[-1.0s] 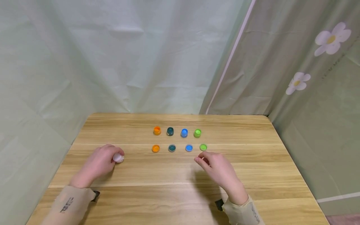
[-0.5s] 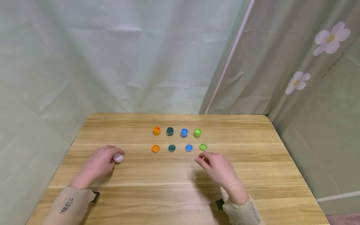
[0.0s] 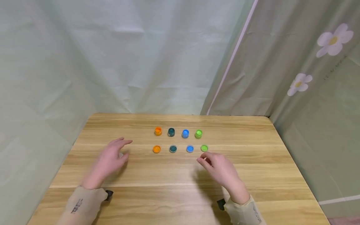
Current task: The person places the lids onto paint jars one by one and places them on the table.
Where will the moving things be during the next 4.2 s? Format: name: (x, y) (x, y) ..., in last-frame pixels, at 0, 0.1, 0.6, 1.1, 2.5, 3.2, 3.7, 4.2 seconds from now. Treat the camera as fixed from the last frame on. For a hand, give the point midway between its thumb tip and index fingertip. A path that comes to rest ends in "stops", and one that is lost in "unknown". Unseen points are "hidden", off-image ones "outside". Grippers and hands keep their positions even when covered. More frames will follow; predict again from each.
orange paint jar: (158, 131) (158, 131) (158, 131) (158, 131) (156, 139) (147, 145) (142, 147) (143, 146)
left hand: (124, 147) (130, 143) (146, 131) (151, 130) (152, 138) (143, 144) (138, 146) (138, 145)
right hand: (192, 161) (192, 161) (193, 161) (193, 161) (188, 161) (180, 160) (167, 157) (155, 150)

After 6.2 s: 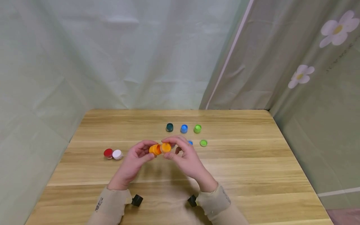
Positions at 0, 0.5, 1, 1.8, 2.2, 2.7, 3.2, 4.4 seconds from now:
orange paint jar: (155, 149) (156, 151) (156, 152) (160, 158) (157, 154) stops
orange jar lid: (166, 148) (163, 150) (163, 152) (166, 158) (163, 155) stops
left hand: (150, 149) (151, 151) (152, 153) (155, 157) (152, 153) stops
right hand: (156, 148) (155, 150) (153, 152) (163, 152) (153, 156) (155, 157) (156, 159) (155, 155)

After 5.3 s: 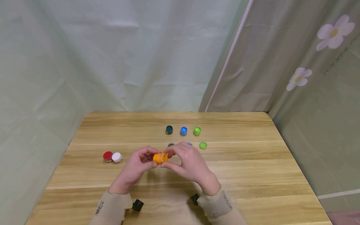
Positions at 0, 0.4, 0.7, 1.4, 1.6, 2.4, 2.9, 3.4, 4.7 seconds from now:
orange paint jar: (158, 159) (160, 160) (159, 160) (160, 158) (160, 158) (160, 157) (159, 156) (154, 150) (148, 151)
orange jar lid: (164, 157) (166, 158) (167, 158) (166, 156) (167, 156) (167, 155) (165, 154) (159, 149) (148, 148)
left hand: (153, 158) (155, 160) (155, 161) (155, 160) (155, 160) (155, 159) (154, 157) (149, 149) (144, 149)
right hand: (156, 160) (158, 162) (158, 161) (158, 160) (158, 160) (159, 159) (158, 159) (160, 151) (184, 149)

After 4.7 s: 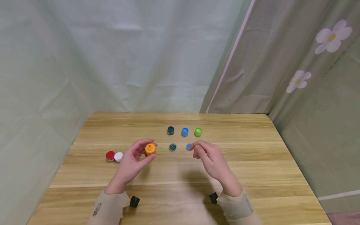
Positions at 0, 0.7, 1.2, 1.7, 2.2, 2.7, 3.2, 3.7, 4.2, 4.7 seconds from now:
orange paint jar: (150, 150) (128, 153) (128, 155) stops
orange jar lid: (150, 148) (128, 152) (128, 154) stops
left hand: (147, 148) (124, 153) (125, 156) (124, 157) (123, 157) (140, 141) (157, 130) (162, 130) (165, 131) (166, 130)
right hand: (186, 149) (193, 164) (194, 166) (194, 166) (194, 166) (193, 167) (194, 168) stops

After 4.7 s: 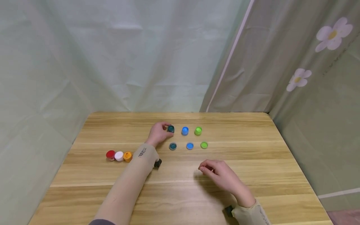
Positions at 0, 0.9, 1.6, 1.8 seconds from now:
dark green paint jar: (170, 129) (160, 139) (162, 141) (163, 142)
left hand: (166, 130) (157, 139) (157, 143) (158, 143)
right hand: (194, 170) (185, 167) (163, 147) (164, 150)

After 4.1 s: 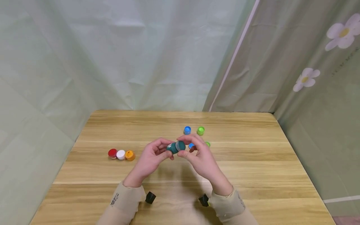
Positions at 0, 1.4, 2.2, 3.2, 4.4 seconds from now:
dark green jar lid: (181, 146) (179, 150) (180, 150) (179, 152) (179, 153)
right hand: (171, 146) (171, 152) (172, 154) stops

